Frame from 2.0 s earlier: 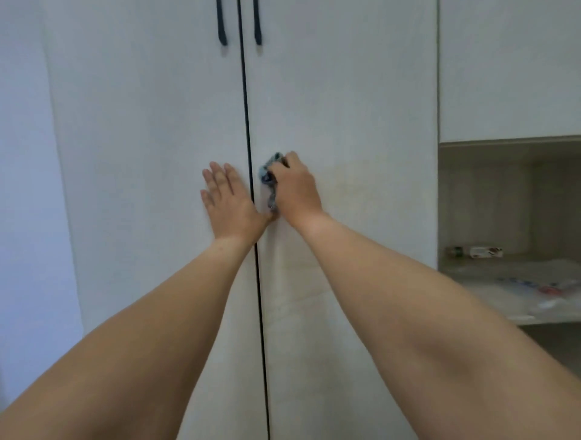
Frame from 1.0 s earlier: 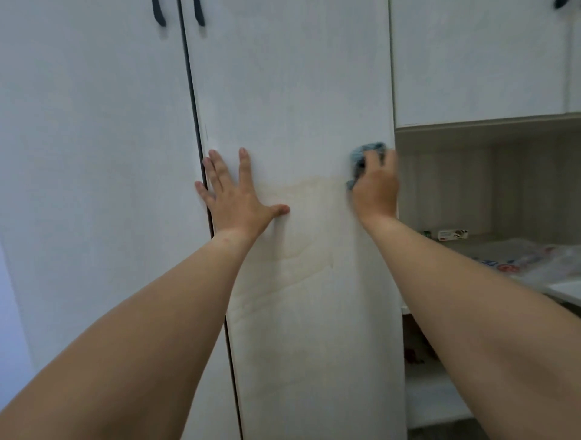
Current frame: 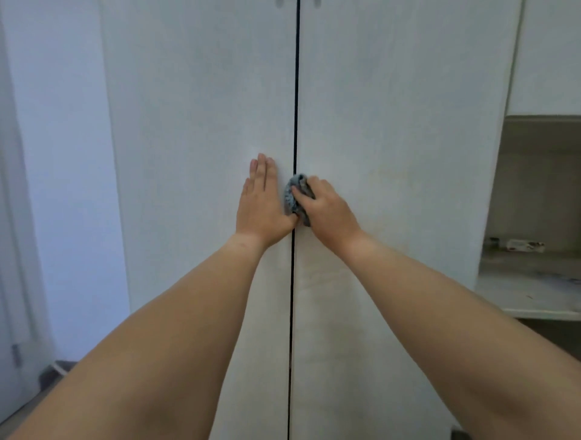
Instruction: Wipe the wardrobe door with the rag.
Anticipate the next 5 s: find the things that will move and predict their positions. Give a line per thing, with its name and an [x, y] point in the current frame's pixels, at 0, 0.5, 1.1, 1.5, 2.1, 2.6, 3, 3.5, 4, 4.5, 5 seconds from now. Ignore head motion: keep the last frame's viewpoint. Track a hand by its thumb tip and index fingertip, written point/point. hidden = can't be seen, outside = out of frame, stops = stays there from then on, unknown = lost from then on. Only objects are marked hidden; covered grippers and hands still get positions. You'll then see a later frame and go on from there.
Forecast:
blue-gray knitted rag: [297, 195] [368, 184] [460, 171] [485, 177] [328, 232] [291, 236] [310, 254] [381, 233] [438, 226] [422, 238] [369, 267]
left hand: [299, 207]/[264, 160] [327, 217]/[299, 166] [392, 216]/[341, 156] [399, 216]/[345, 156] [324, 243]/[268, 188] [307, 253]/[262, 191] [313, 263]/[273, 203] [353, 262]/[300, 202] [382, 261]/[326, 202] [384, 260]/[326, 202] [361, 262]/[316, 207]
right hand: [305, 207]/[298, 188] [373, 201]/[373, 180] [447, 191]/[466, 172] [466, 195]/[491, 181] [347, 247]/[338, 232] [305, 248]/[298, 235] [327, 272]/[318, 261] [384, 251]/[385, 235] [431, 246]/[444, 227] [422, 258]/[430, 236] [377, 280]/[374, 266]

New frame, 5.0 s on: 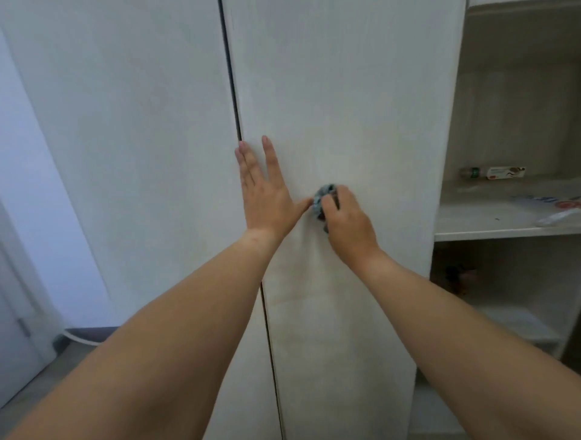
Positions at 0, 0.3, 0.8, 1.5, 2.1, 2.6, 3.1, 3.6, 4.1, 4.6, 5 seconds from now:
blue-gray knitted rag: [324, 201] [264, 155] [234, 194] [306, 197] [329, 234] [430, 222] [321, 224] [254, 236] [259, 283] [286, 289] [310, 294]
left hand: [314, 197]/[258, 142] [224, 212]/[198, 165] [229, 210]/[200, 169] [244, 246]/[221, 195] [326, 238]/[266, 199] [335, 236]/[267, 200] [271, 255]/[235, 213] [227, 270]/[216, 223] [233, 281]/[217, 237] [248, 291]/[225, 244] [270, 299]/[246, 257]
right hand: [333, 214]/[329, 200] [280, 172]/[272, 158] [241, 196]/[241, 192] [309, 206]/[307, 200] [335, 247]/[333, 236] [426, 233]/[432, 219] [326, 233]/[326, 226] [250, 241]/[255, 242] [257, 284]/[267, 285] [293, 291]/[291, 288] [314, 292]/[315, 289]

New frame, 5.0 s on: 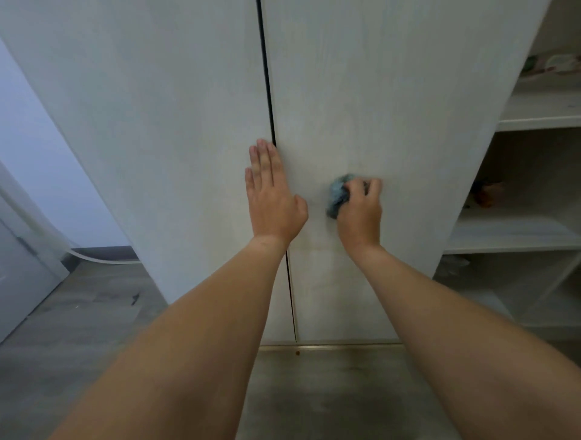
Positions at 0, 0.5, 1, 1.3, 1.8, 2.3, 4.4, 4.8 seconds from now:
blue-gray knitted rag: [342, 192] [408, 151] [405, 164] [464, 179] [288, 161] [289, 218] [416, 209] [397, 235]
left hand: [295, 200]/[266, 149] [314, 192]/[272, 147] [353, 198]/[300, 150] [342, 203]/[296, 157] [260, 224]/[234, 179] [271, 228]/[243, 195] [334, 228]/[297, 205] [330, 231]/[296, 208]
right hand: [348, 189]/[348, 187] [405, 166]/[418, 148] [408, 173]/[415, 155] [467, 186]/[486, 175] [283, 168]/[287, 165] [290, 219]/[291, 211] [419, 219]/[423, 207] [400, 246]/[398, 233]

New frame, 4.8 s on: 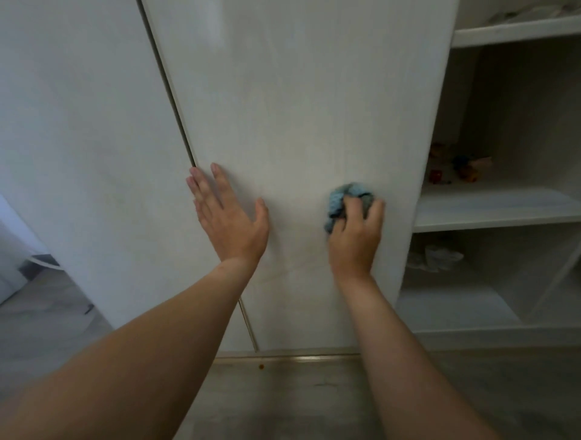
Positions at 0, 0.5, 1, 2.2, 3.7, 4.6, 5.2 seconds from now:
blue-gray knitted rag: [346, 202] [234, 239] [236, 253] [305, 214] [388, 233] [279, 285] [249, 282]
left hand: [258, 198]/[210, 167] [198, 230]/[181, 202] [230, 262]/[230, 258] [294, 231]/[296, 226] [377, 248]/[381, 240] [271, 293]/[271, 285] [242, 289]/[243, 281]
right hand: [350, 215]/[349, 201] [232, 248]/[233, 242] [234, 255]/[235, 248] [313, 221]/[310, 215] [394, 246]/[394, 245] [289, 290]/[289, 279] [259, 290]/[257, 289]

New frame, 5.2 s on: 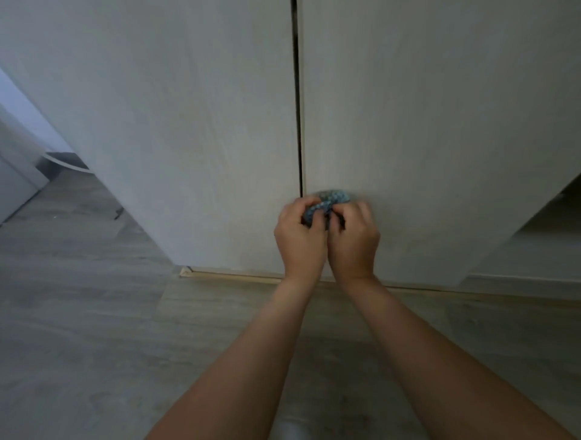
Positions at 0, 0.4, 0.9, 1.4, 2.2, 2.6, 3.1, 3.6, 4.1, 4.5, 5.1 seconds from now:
blue-gray knitted rag: [327, 204] [346, 223] [377, 212] [431, 206] [446, 257] [476, 259] [448, 266] [359, 253] [320, 262] [326, 273] [375, 261]
left hand: [317, 212]/[320, 202] [337, 230]/[339, 224] [365, 224]/[366, 210] [411, 220]/[416, 205] [436, 264]/[439, 254] [461, 269]/[465, 255] [440, 283]/[441, 264] [352, 270]/[353, 253] [313, 272]/[317, 259] [319, 285]/[323, 271] [363, 272]/[367, 258]
right hand: [338, 215]/[336, 214] [356, 231]/[355, 230] [383, 226]/[383, 222] [437, 220]/[436, 219] [458, 265]/[457, 268] [485, 266]/[484, 270] [455, 276]/[451, 273] [364, 261]/[361, 266] [321, 269]/[318, 269] [330, 281]/[326, 284] [376, 267]/[371, 269]

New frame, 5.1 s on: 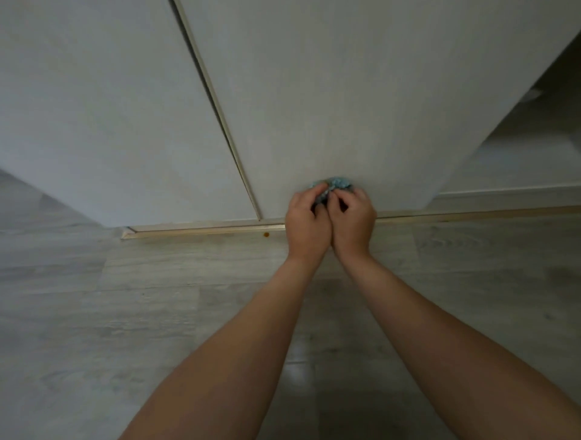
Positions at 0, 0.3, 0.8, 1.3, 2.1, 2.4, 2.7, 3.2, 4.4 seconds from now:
blue-gray knitted rag: [331, 188] [358, 209] [418, 205] [446, 184] [407, 187] outside hidden hidden hidden
left hand: [318, 203]/[322, 186] [347, 223]/[354, 211] [416, 221]/[425, 211] [427, 206]/[440, 184] [390, 203]/[390, 186] unknown
right hand: [333, 195]/[328, 198] [361, 213]/[356, 219] [421, 211]/[414, 217] [450, 192]/[442, 195] [438, 196]/[435, 184] outside unknown

